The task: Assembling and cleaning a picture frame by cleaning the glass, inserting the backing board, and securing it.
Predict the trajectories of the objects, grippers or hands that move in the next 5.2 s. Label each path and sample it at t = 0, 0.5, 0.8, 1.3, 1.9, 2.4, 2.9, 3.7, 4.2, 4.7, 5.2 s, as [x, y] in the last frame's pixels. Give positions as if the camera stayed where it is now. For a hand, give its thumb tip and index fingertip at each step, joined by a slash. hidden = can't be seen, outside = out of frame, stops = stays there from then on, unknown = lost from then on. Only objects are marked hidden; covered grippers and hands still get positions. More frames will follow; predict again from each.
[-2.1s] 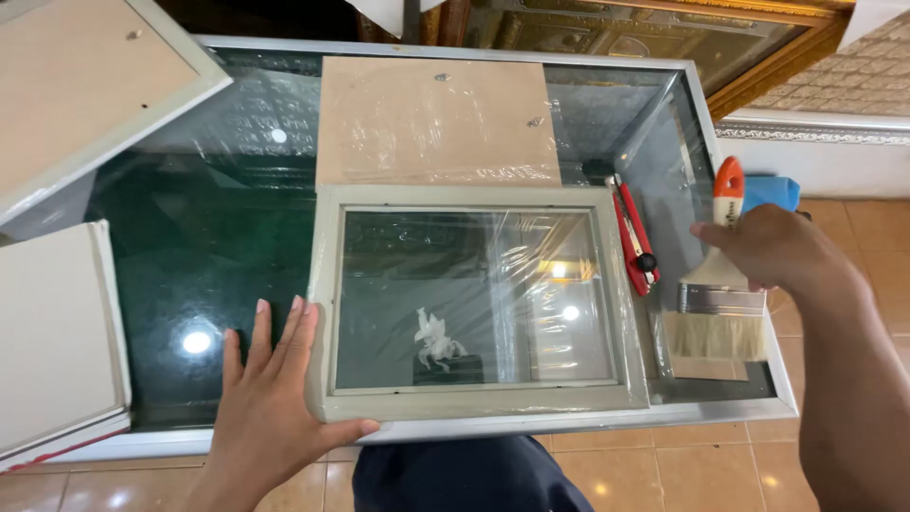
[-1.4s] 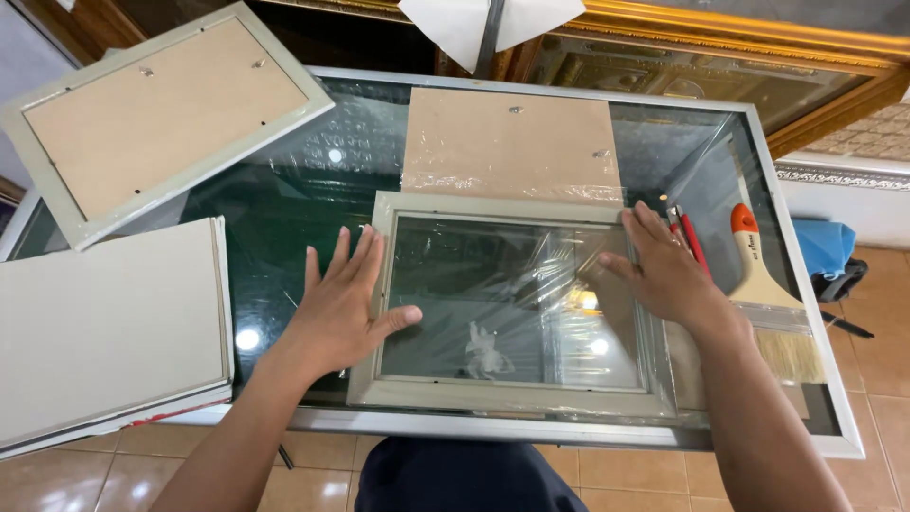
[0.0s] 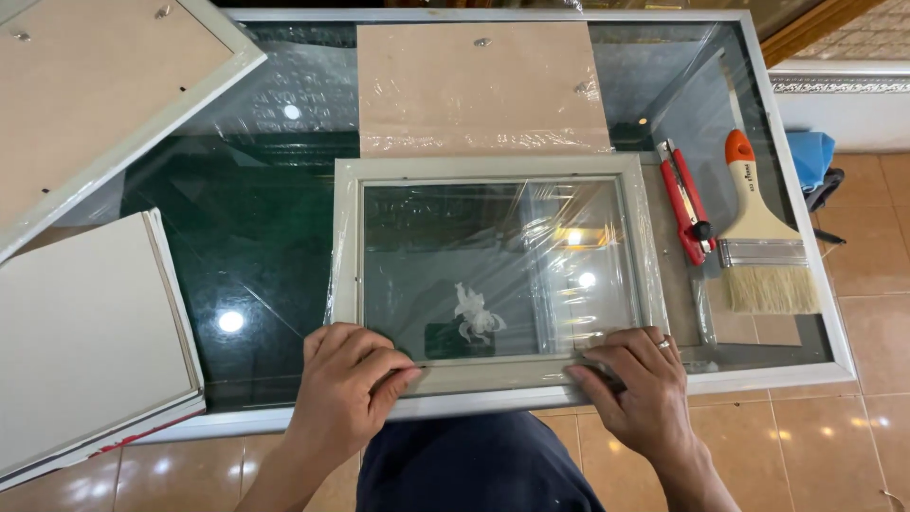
red tulip print sheet: [85, 338] [85, 338] [47, 348] [41, 351] [417, 366] [540, 341] [495, 269] [492, 266] [496, 264] [501, 272] [501, 272]
left hand: [416, 376]/[404, 371] [298, 270]/[265, 257] outside outside [203, 426]/[187, 443] [383, 322]/[366, 309] [436, 308]/[406, 201] [388, 354]/[387, 195] [407, 344]/[410, 185] [412, 158]/[360, 109] [406, 132]/[351, 111]
right hand: [576, 368]/[593, 354] [572, 183]/[579, 160] [559, 179]/[567, 161] [564, 180]/[573, 161] [564, 292]/[571, 231] [701, 334]/[718, 316] [573, 286]/[586, 220] [593, 338]/[591, 191] [589, 327]/[593, 184] [583, 149]/[615, 122] [571, 121]/[581, 120]

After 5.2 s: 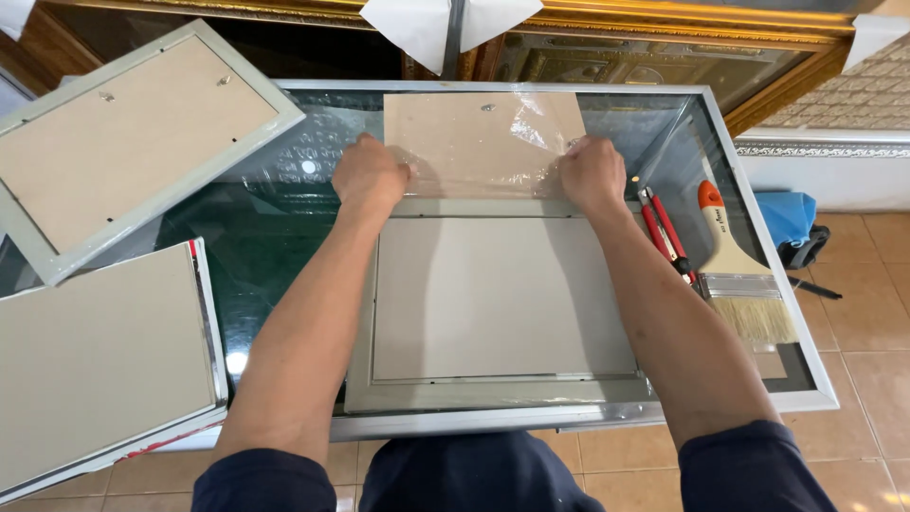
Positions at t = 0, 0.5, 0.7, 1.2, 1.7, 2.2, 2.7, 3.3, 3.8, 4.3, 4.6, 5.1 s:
brown backing board: [485, 144] [485, 144] [485, 144] [485, 144] [485, 144] [488, 130] [517, 76] [548, 86] [504, 280] [495, 278] [487, 286] [487, 292]
clear plastic film: [486, 149] [495, 153] [499, 161] [514, 192] [490, 283] [504, 287] [504, 287] [504, 287] hidden hidden hidden hidden
left hand: [413, 167]/[366, 148] [423, 157]/[408, 142] [449, 164]/[413, 116] [408, 193]/[407, 187] [460, 416]/[462, 329] [387, 156]/[373, 163] [408, 110]/[399, 100] [480, 269]/[467, 192] [541, 394]/[513, 341] [533, 447]/[529, 391] [410, 357]/[392, 307] [414, 346]/[388, 290]
right hand: [561, 160]/[570, 159] [562, 168]/[577, 105] [557, 192]/[586, 101] [659, 202]/[651, 209] [563, 413]/[547, 337] [606, 163]/[622, 146] [601, 131]/[602, 129] [648, 160]/[610, 110] [555, 330]/[508, 274] [516, 351]/[503, 277] [544, 369]/[575, 268] [565, 354]/[606, 277]

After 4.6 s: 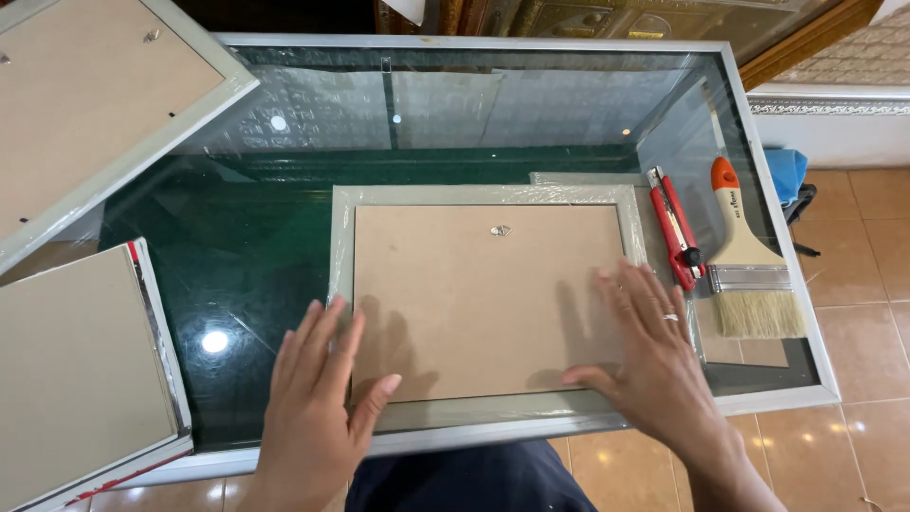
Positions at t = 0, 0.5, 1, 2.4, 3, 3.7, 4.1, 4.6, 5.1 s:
left hand: [408, 392]/[384, 333] [411, 371]/[379, 309] [437, 268]/[392, 204] [404, 401]/[407, 399] [345, 309]/[342, 315] [399, 211]/[394, 208] [395, 218]/[395, 213] [424, 404]/[414, 396] [397, 239]/[399, 226]
right hand: [555, 391]/[589, 282] [575, 370]/[618, 284] [542, 266]/[578, 198] [594, 380]/[594, 380] [627, 283]/[643, 285] [571, 205]/[573, 201] [577, 216]/[580, 209] [585, 388]/[585, 380] [586, 236]/[585, 225]

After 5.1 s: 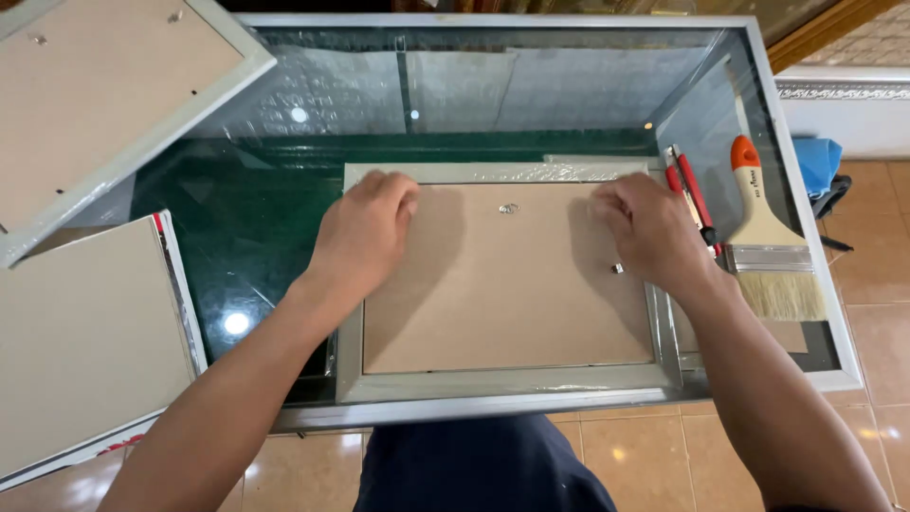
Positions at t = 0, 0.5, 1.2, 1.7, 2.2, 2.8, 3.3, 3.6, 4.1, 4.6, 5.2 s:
silver picture frame: [506, 277] [506, 277] [506, 277] [511, 281] [541, 157] [533, 347] [534, 356] [536, 364] [537, 271] [615, 260] [462, 245]
brown backing board: [506, 274] [506, 274] [506, 274] [506, 274] [540, 156] hidden hidden hidden [534, 269] [594, 279] hidden
red tulip print sheet: hidden hidden hidden hidden hidden [542, 359] [542, 368] [546, 370] hidden hidden [463, 240]
left hand: [409, 209]/[411, 196] [413, 175]/[404, 174] [364, 256]/[343, 268] [372, 269]/[330, 256] [380, 210]/[298, 164] [309, 319]/[253, 337] [315, 325]/[248, 338] [293, 313]/[241, 292] [362, 272]/[300, 235] [148, 188]/[316, 193] [327, 237]/[334, 210]
right hand: [601, 209]/[600, 198] [583, 172]/[586, 165] [642, 240]/[659, 246] [644, 270]/[675, 259] [679, 198]/[722, 178] [739, 300]/[771, 319] [736, 300]/[774, 307] [773, 329]/[799, 295] [713, 272]/[747, 186] [753, 344]/[812, 292] [607, 304]/[647, 270]

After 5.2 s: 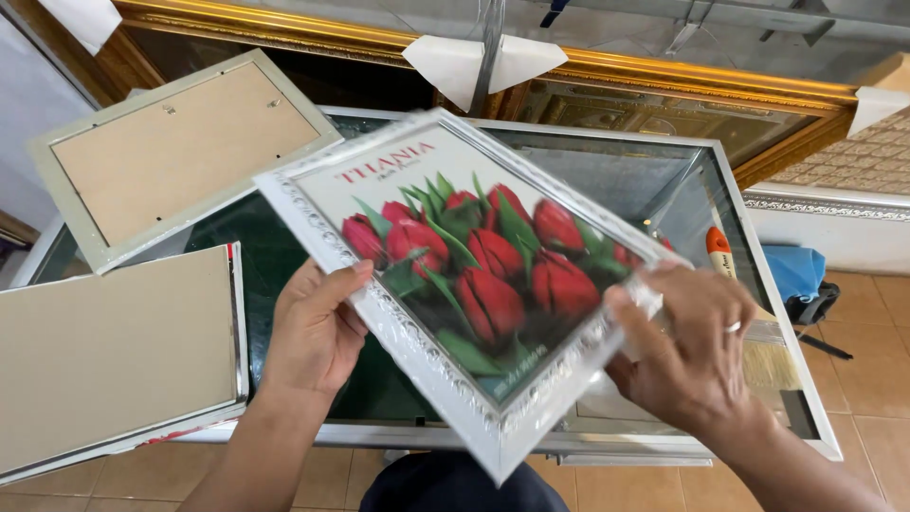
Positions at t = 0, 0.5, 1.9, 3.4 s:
silver picture frame: [466, 270] [207, 142] [240, 147] [336, 156]
red tulip print sheet: [466, 263] [206, 139] [241, 144] [340, 154]
left hand: [363, 266]/[370, 246] [199, 184]/[173, 162] [274, 212]/[268, 211] [524, 267]/[501, 211]
right hand: [585, 338]/[608, 300] [619, 319]/[647, 274] outside/[616, 498] [715, 411]/[701, 399]

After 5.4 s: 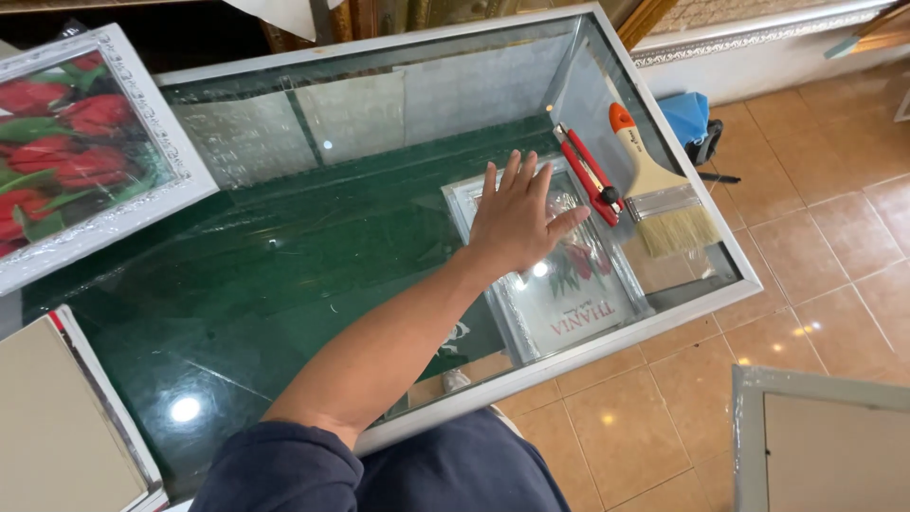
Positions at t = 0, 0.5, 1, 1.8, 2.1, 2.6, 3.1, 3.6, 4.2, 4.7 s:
plastic-wrapped picture frame with backing: hidden [485, 271] [415, 271] [415, 278] [415, 278] [414, 274] [409, 268] [412, 272] stops
red utility knife: [589, 175] [589, 175] [589, 175] [571, 177] [572, 157] [300, 233] [295, 274] [324, 340] [319, 216] [550, 169]
left hand: [581, 217]/[540, 159] [331, 283]/[334, 276] [281, 332]/[247, 316] [349, 422]/[244, 345] [359, 420]/[249, 339] [361, 418]/[224, 344] [359, 419]/[213, 343] [367, 421]/[241, 339] [368, 418]/[255, 332] [368, 416]/[265, 333]

